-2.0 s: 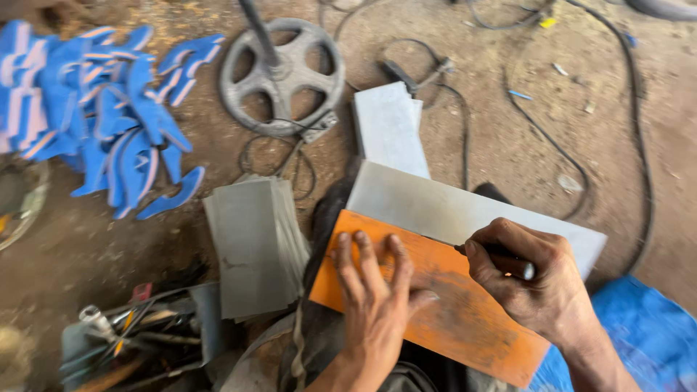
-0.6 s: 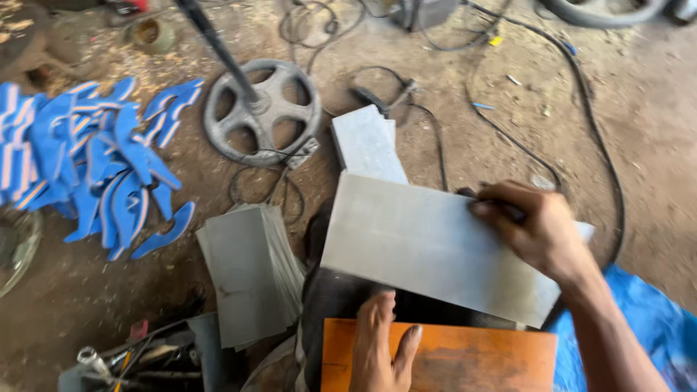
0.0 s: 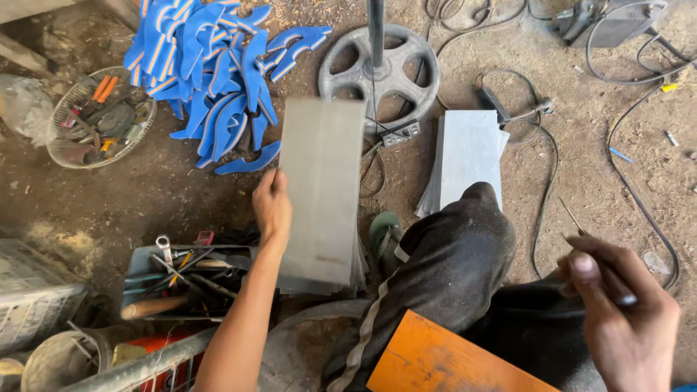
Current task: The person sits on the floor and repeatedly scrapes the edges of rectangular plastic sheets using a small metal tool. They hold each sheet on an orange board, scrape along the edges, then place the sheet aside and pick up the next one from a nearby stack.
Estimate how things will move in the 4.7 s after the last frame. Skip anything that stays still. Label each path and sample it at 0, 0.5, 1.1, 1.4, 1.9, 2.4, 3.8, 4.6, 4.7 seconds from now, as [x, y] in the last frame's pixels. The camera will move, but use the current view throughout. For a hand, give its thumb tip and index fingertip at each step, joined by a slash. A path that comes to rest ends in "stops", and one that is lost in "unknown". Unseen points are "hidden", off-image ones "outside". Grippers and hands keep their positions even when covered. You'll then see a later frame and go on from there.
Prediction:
orange board: [457, 365] [457, 365] [457, 365] [457, 365] [457, 365] outside [555, 374] [536, 368] [537, 371]
small metal scraping tool: [594, 253] [640, 307] [645, 297] [690, 281] [591, 318] [509, 350] outside outside outside
gray rectangular sheet: [319, 194] [306, 226] stops
gray rectangular sheet: [470, 158] [470, 158] [478, 155] [534, 97] [575, 297] [394, 268] [636, 285] stops
left hand: [281, 169]/[278, 164] [431, 180]/[415, 183] [469, 175]/[456, 168] [487, 164]/[487, 165] [608, 260]/[571, 191] [338, 206]/[333, 180] [581, 327]/[563, 268] [572, 327]/[550, 269] [573, 329]/[552, 269]
right hand: [579, 256]/[576, 241] [622, 293]/[621, 287] [639, 322]/[639, 308] [661, 271]/[655, 253] [669, 351]/[656, 316] [488, 391]/[490, 363] [632, 387]/[675, 375] stops

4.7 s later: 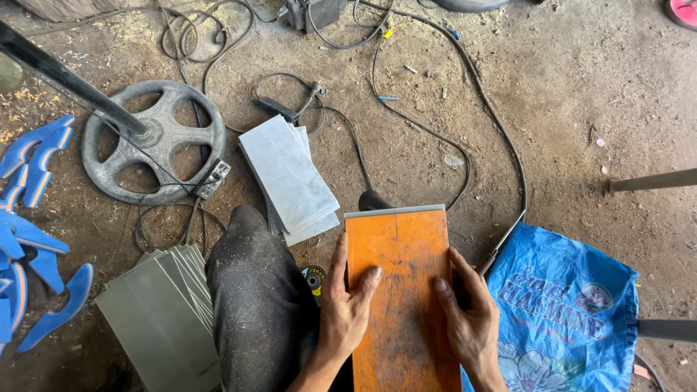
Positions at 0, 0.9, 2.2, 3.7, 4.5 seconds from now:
small metal scraping tool: [490, 261] [489, 225] [436, 186] [466, 256] [474, 250]
left hand: [377, 273]/[344, 235] [378, 270]/[348, 232] [383, 266]/[359, 223] [366, 275]/[336, 244] [378, 269]/[348, 239]
right hand: [438, 282]/[455, 253] [469, 217]/[471, 204] [414, 187]/[411, 173] [443, 264]/[455, 237] [453, 262]/[464, 238]

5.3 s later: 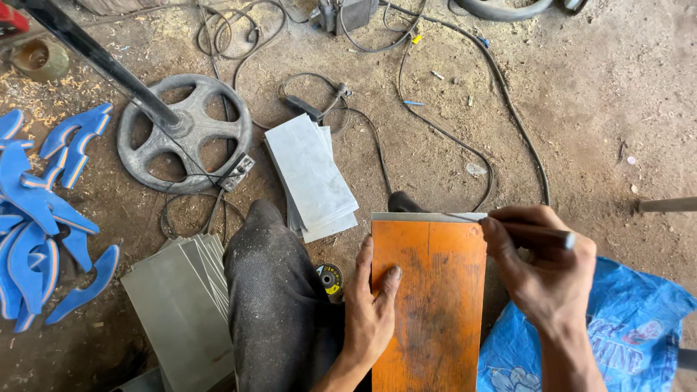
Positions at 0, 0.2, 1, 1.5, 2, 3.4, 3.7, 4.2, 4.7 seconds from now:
orange board: [427, 308] [427, 308] [428, 309] [428, 309] [368, 249] [353, 335] [355, 333] [353, 332] [367, 335]
small metal scraping tool: [510, 229] [494, 224] [470, 204] [487, 164] [534, 205] [487, 313] [488, 308] [488, 307] [496, 313]
gray rectangular sheet: [427, 217] [422, 216] [416, 215] [427, 216] [501, 176] [351, 261] [353, 259] [352, 259] [368, 255]
left hand: [396, 271]/[371, 238] [395, 270]/[369, 239] [398, 269]/[372, 237] [396, 267]/[371, 234] [421, 210]/[432, 183] [263, 325]/[228, 302] [266, 324]/[232, 300] [266, 326]/[233, 305] [275, 318]/[247, 294]
right hand: [490, 228]/[497, 217] [469, 220]/[475, 213] [447, 210]/[456, 207] [461, 163]/[465, 155] [496, 194]/[500, 183] [464, 314]/[475, 296] [465, 311]/[477, 293] [466, 310]/[477, 292] [477, 312]/[485, 297]

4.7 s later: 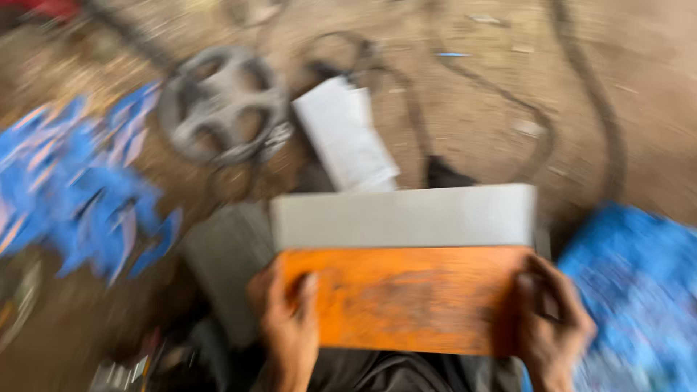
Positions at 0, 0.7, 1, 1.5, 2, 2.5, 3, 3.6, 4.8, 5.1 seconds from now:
orange board: [403, 301] [427, 283] [423, 293] [409, 297] [403, 293] [401, 295] [390, 295] [407, 318] [364, 329] hidden
small metal scraping tool: [547, 281] [550, 241] [544, 240] [570, 260] [348, 236] [340, 245] [546, 255] [553, 195] [467, 181] [467, 174]
gray rectangular sheet: [403, 221] [442, 205] [437, 207] [433, 208] [458, 191] [462, 193] [418, 211] [406, 228] [231, 272] [231, 272]
left hand: [311, 282]/[284, 259] [316, 274]/[282, 252] [313, 279]/[285, 259] [397, 297]/[340, 258] [395, 292]/[338, 254] [391, 289]/[337, 253] [389, 294]/[336, 259] [407, 327]/[377, 286] [203, 262]/[183, 266] [329, 162]/[308, 164]
right hand: [524, 279]/[534, 264] [531, 245]/[535, 236] [533, 269]/[536, 255] [552, 258]/[562, 245] [339, 235]/[342, 232] [330, 244]/[333, 240] [527, 246]/[527, 242] [542, 224]/[535, 195] [448, 180]/[450, 173] [454, 188]/[460, 182]

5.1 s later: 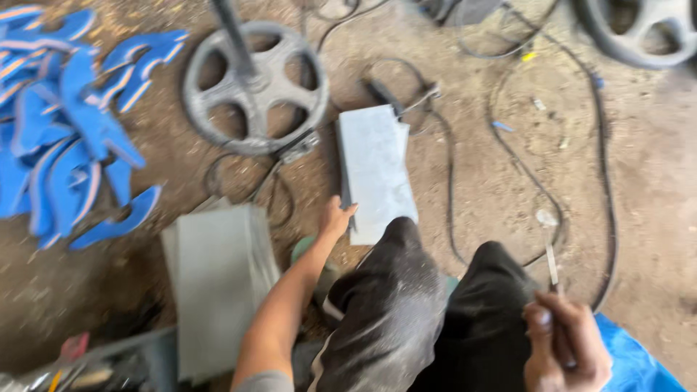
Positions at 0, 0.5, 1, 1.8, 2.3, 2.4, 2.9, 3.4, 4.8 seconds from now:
orange board: hidden hidden hidden [576, 375] [513, 385] [511, 378] [506, 376] [497, 380] [505, 384]
small metal scraping tool: [558, 299] [566, 288] [613, 363] outside outside outside [593, 391] outside [686, 356]
gray rectangular sheet: [377, 172] [384, 160] [502, 261] [333, 350] [474, 281] [475, 268] [531, 275] [520, 274] [527, 278]
left hand: [365, 200]/[340, 192] [368, 189]/[360, 185] [500, 391]/[505, 385] [233, 323]/[208, 272] [515, 349]/[471, 283] [514, 350]/[478, 285] [501, 340]/[475, 286] [494, 339]/[461, 282] [502, 342]/[471, 284]
right hand: [539, 308]/[544, 302] [550, 298]/[553, 289] [577, 323]/[577, 272] outside outside outside [541, 379]/[579, 353] [535, 385]/[573, 358] [655, 332]/[655, 327]

